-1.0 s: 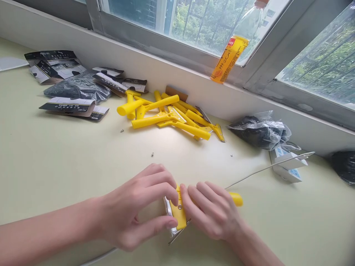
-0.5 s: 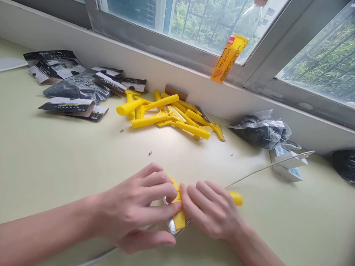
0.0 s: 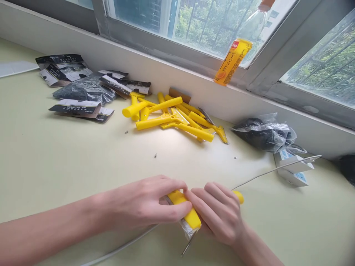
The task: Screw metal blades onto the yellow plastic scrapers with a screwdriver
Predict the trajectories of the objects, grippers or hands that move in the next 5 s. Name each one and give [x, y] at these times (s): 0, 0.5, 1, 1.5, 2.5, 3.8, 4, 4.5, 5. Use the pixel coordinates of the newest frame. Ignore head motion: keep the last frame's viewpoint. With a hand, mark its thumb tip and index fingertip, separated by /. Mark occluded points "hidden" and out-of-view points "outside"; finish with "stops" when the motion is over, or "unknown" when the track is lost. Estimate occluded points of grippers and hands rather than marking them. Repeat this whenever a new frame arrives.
yellow plastic scraper with metal blade: [191, 206] [195, 198] [184, 177] [183, 179] [148, 126] [167, 161] [168, 167] [165, 175] [166, 175]
small screwdriver: [191, 239] [203, 214] [210, 200] [214, 188] [206, 193] [171, 204] [173, 199] [183, 189] [187, 182]
left hand: [173, 207]/[184, 210] [167, 200]/[194, 201] [177, 175]/[177, 168] [176, 177]/[177, 169] [141, 135]/[138, 123] [159, 163]/[159, 156] [161, 174]/[162, 166] [159, 187]/[166, 176] [159, 184]/[167, 177]
right hand: [196, 204]/[188, 196] [195, 194]/[193, 193] [200, 185]/[199, 180] [205, 183]/[204, 173] [189, 178]/[185, 177] [179, 198]/[163, 196] [177, 185]/[160, 183] [176, 181]/[165, 177] [171, 176]/[172, 173]

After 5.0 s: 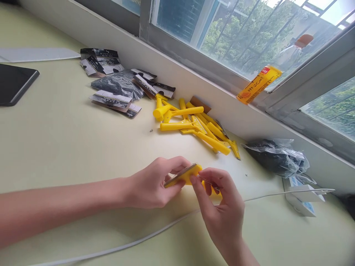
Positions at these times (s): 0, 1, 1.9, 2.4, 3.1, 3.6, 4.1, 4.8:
yellow plastic scraper with metal blade: [194, 178] [187, 153] [192, 160] [189, 153] [190, 156] [193, 158] [194, 160] [195, 165]
small screwdriver: [215, 188] [198, 184] [201, 188] [200, 185] [198, 187] [198, 185] [196, 186] [196, 188]
left hand: [188, 185]/[194, 180] [184, 163]/[179, 155] [182, 170]/[181, 163] [177, 163]/[182, 157] [178, 166]/[186, 163] [179, 169]/[189, 167] [178, 172]/[190, 172] [177, 175]/[190, 177]
right hand: [198, 180]/[202, 177] [199, 193]/[192, 185] [200, 194]/[194, 187] [197, 191]/[197, 187] [196, 195]/[196, 195] [197, 188]/[196, 186] [195, 187]/[186, 195] [195, 192]/[189, 195]

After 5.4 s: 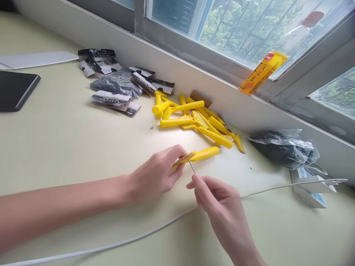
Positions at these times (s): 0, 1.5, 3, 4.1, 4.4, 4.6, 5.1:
yellow plastic scraper with metal blade: [194, 157] [219, 153] [217, 154] [217, 154] [216, 154] [216, 155] [217, 158]
small screwdriver: [197, 178] [234, 186] [230, 189] [230, 187] [227, 188] [227, 187] [228, 192]
left hand: [183, 166]/[186, 162] [206, 162]/[209, 158] [207, 163]/[205, 161] [207, 161]/[208, 158] [205, 162]/[205, 160] [206, 163]/[206, 161] [205, 167]/[208, 166]
right hand: [193, 178]/[191, 195] [238, 197]/[237, 191] [231, 192]/[224, 200] [233, 197]/[225, 189] [235, 194]/[218, 197] [235, 189]/[217, 193] [233, 192]/[220, 207]

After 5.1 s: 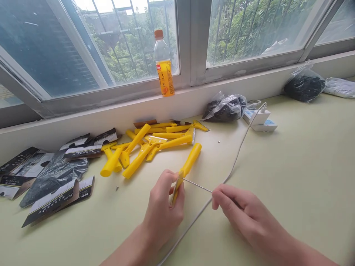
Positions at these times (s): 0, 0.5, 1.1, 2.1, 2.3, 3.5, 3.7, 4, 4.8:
yellow plastic scraper with metal blade: [184, 171] [190, 177] [189, 177] [193, 177] [194, 177] [194, 178] [193, 177] [187, 173] [213, 189]
small screwdriver: [212, 193] [214, 198] [212, 197] [211, 196] [213, 198] [210, 198] [209, 197] [214, 192] [228, 198]
left hand: [182, 188]/[182, 187] [187, 194]/[187, 194] [186, 193]/[186, 193] [188, 196]/[189, 197] [190, 196]/[190, 194] [189, 197]/[191, 198] [189, 196]/[191, 199] [185, 189]/[181, 192] [193, 210]/[208, 207]
right hand: [213, 193]/[219, 213] [218, 209]/[216, 211] [211, 201]/[217, 213] [208, 192]/[216, 207] [211, 201]/[222, 214] [211, 198]/[214, 205] [210, 196]/[213, 206] [211, 191]/[215, 206] [226, 189]/[214, 181]

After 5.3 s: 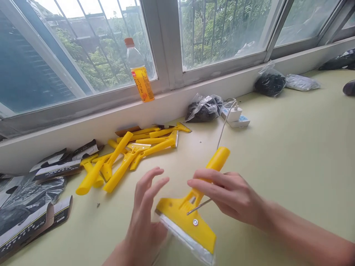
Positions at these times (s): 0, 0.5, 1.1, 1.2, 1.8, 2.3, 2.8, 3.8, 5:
yellow plastic scraper with metal blade: [198, 194] [192, 226] [186, 223] [185, 225] [190, 201] [188, 206] [190, 207] [162, 180] [45, 156]
small screwdriver: [209, 201] [205, 241] [200, 231] [199, 233] [199, 209] [199, 211] [199, 213] [211, 210] [102, 200]
left hand: [169, 201]/[169, 183] [189, 157]/[190, 149] [200, 141]/[202, 144] [200, 142]/[202, 145] [151, 195]/[150, 192] [155, 217]/[161, 218] [156, 225]/[166, 223] [150, 200]/[152, 206] [46, 183]/[51, 176]
right hand: [213, 185]/[193, 187] [204, 216]/[182, 217] [196, 212]/[179, 208] [195, 214]/[178, 210] [199, 196]/[184, 195] [199, 198]/[182, 199] [200, 198]/[182, 197] [196, 203]/[183, 199] [99, 206]/[112, 204]

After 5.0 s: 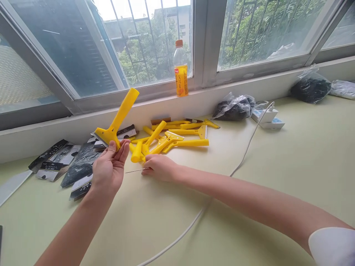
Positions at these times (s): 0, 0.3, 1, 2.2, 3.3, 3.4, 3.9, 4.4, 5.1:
yellow plastic scraper with metal blade: [115, 126] [120, 123] [200, 167] [204, 171] [186, 159] [187, 159] [188, 160] [183, 161] [180, 155]
small screwdriver: [144, 169] [147, 171] [208, 188] [208, 190] [198, 185] [198, 185] [200, 186] [201, 181] [203, 185]
left hand: [114, 145]/[118, 141] [117, 146]/[120, 141] [192, 179]/[192, 185] [194, 189]/[196, 190] [179, 171]/[177, 172] [180, 172]/[178, 172] [179, 176]/[179, 174] [183, 179]/[175, 187] [176, 179]/[173, 182]
right hand: [143, 173]/[151, 175] [147, 174]/[153, 175] [198, 188]/[196, 188] [199, 184]/[202, 189] [199, 187]/[205, 198] [199, 188]/[206, 199] [199, 187]/[204, 198] [207, 185]/[208, 193] [202, 185]/[203, 193]

